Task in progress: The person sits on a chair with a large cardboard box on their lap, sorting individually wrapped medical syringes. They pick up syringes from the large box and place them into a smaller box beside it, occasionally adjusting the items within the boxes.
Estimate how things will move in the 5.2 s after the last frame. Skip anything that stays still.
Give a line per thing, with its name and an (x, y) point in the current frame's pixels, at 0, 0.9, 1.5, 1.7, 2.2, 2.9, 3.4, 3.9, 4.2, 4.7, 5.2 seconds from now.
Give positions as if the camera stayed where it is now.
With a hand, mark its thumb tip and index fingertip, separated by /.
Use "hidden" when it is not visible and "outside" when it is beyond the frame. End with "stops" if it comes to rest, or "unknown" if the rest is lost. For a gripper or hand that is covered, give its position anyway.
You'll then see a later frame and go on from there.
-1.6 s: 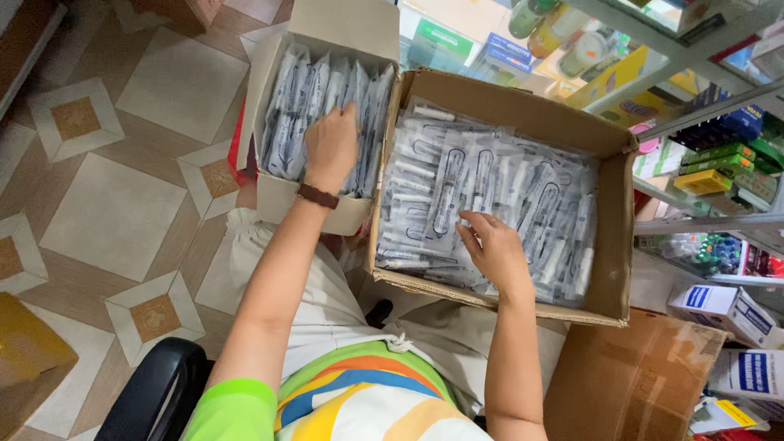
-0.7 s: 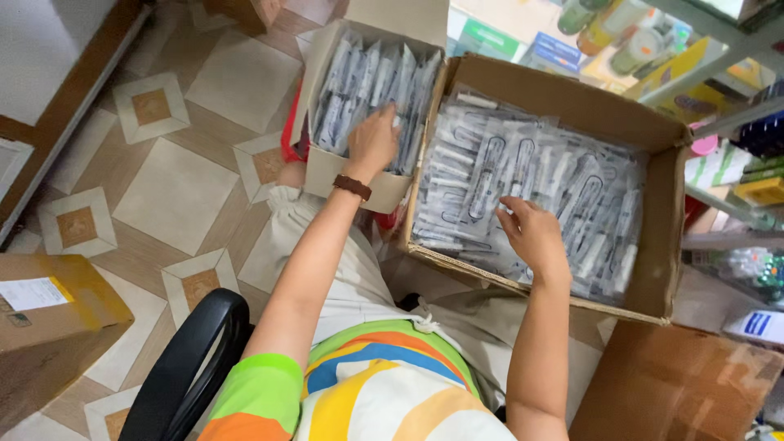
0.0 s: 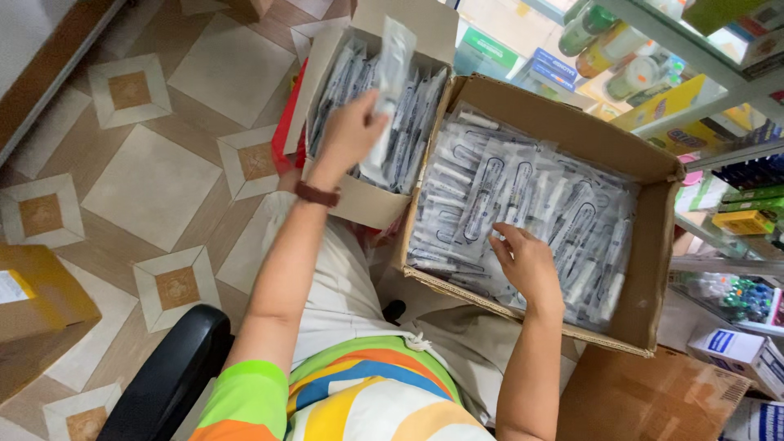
wrapped syringe: (387, 96) (437, 164) (464, 200) (456, 197) (490, 267) (477, 372) outside outside outside outside outside
left hand: (384, 120)/(385, 96) (503, 212)/(502, 173) (460, 218)/(469, 167) (454, 211)/(466, 158) (492, 286)/(487, 223) (470, 396)/(480, 378) outside outside outside outside outside
right hand: (492, 239)/(496, 226) (515, 244)/(521, 234) (571, 285)/(575, 284) (566, 279)/(570, 283) (570, 296)/(572, 293) (448, 411)/(443, 399) outside outside outside outside outside

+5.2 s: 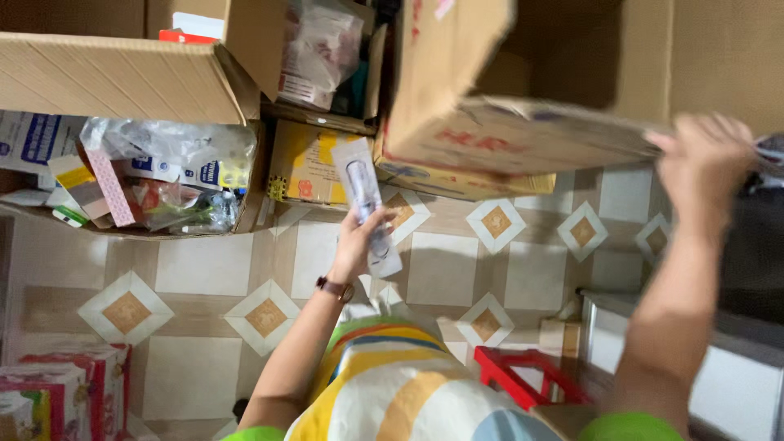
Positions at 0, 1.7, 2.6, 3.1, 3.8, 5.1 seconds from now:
wrapped syringe: (366, 208) (463, 224) (421, 254) (416, 249) (422, 253) (460, 225)
HURA layer cake carton: (539, 80) (653, 130) (600, 72) stops
left hand: (380, 211)/(381, 203) (474, 226)/(482, 223) (425, 254)/(435, 249) (414, 249)/(427, 244) (416, 253)/(433, 248) (470, 224)/(477, 214)
right hand: (657, 146)/(682, 151) outside (459, 247)/(479, 224) (426, 274)/(428, 272) (427, 275)/(424, 265) (465, 252)/(460, 236)

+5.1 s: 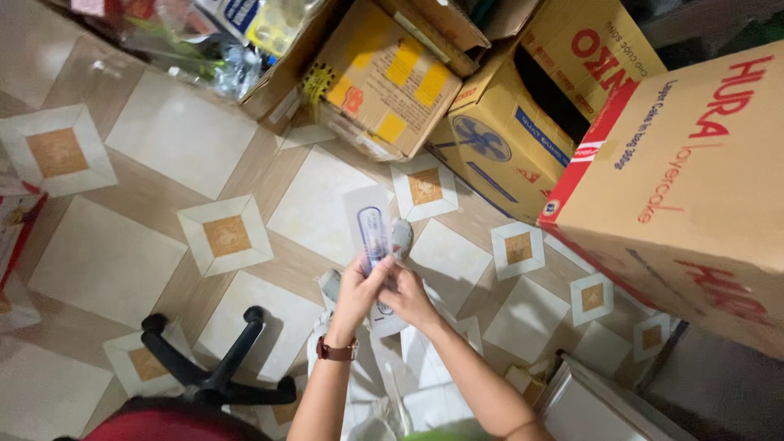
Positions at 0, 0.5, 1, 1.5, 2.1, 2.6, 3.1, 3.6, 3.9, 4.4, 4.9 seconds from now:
wrapped syringe: (376, 260) (329, 279) (308, 256) (243, 202) outside outside outside hidden hidden hidden outside
red office chair with black armrests: (190, 410) (190, 410) (190, 410) (190, 410) (108, 365) outside outside outside stops
left hand: (388, 260)/(395, 250) (340, 284)/(343, 267) (315, 291)/(310, 263) (218, 253)/(233, 213) (120, 242)/(120, 240) outside outside outside outside outside outside
right hand: (377, 288)/(373, 270) (328, 305)/(323, 289) (321, 284)/(313, 270) (268, 229)/(266, 222) (60, 141)/(72, 132) outside outside unknown

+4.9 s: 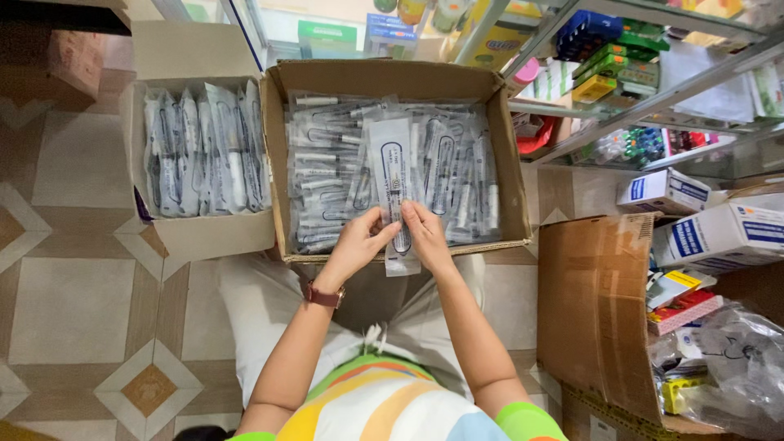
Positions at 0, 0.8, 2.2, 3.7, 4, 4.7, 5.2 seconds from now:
wrapped syringe: (396, 196) (348, 174) (173, 188) (118, 165) (148, 154) (146, 147) (152, 137)
left hand: (398, 225)/(386, 227) (362, 209)/(353, 202) (244, 208)/(228, 195) (116, 141)/(125, 132) (145, 137)/(160, 131) (158, 175)/(145, 144) (171, 182)/(145, 144)
right hand: (406, 205)/(397, 210) (403, 209)/(388, 200) (339, 269)/(335, 243) (307, 369)/(319, 365) (334, 332)/(337, 330) (331, 325)/(329, 322) (312, 312)/(311, 308)

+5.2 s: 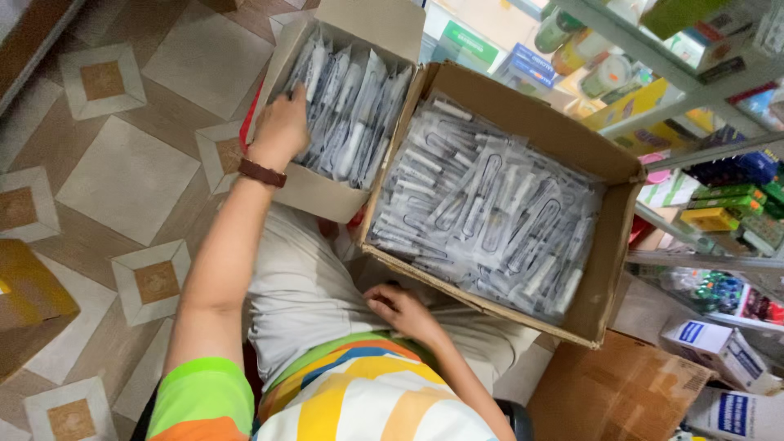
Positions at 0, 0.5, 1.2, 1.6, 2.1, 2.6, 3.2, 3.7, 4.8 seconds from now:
wrapped syringe: (309, 88) (307, 87) (317, 107) stops
wrapped syringe: (481, 195) (481, 195) (481, 195) (481, 195) (489, 208) (486, 199) (468, 204) (477, 211) (420, 165)
left hand: (302, 133)/(298, 91) (295, 116)/(293, 97) (305, 106)/(295, 110) (423, 201)/(431, 193) (425, 226)/(433, 217) (463, 236)/(460, 217) (451, 234)/(456, 231) (452, 245)/(443, 246) (412, 208)/(413, 185)
right hand: (371, 307)/(369, 301) (366, 313)/(365, 304) (456, 272)/(450, 252) (476, 220)/(493, 213) (473, 229)/(487, 229) (469, 223)/(468, 206) (461, 232)/(460, 229) (458, 233)/(454, 225) (473, 227)/(474, 218)

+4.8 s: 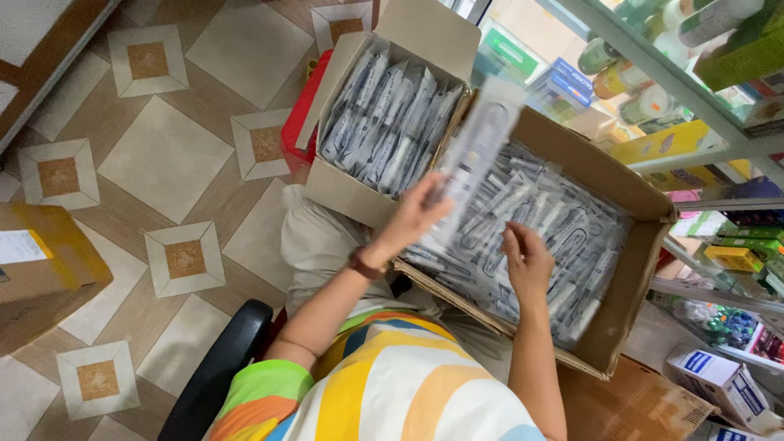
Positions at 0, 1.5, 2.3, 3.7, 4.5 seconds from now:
wrapped syringe: (472, 165) (362, 88) (366, 91) (365, 80) (365, 80)
left hand: (452, 206)/(455, 183) (348, 129)/(343, 104) (363, 129)/(357, 113) (394, 110)/(376, 72) (486, 191)/(492, 185)
right hand: (508, 232)/(509, 223) (475, 240)/(476, 232) (476, 240)/(475, 232) (475, 240)/(477, 233) (545, 229)/(546, 223)

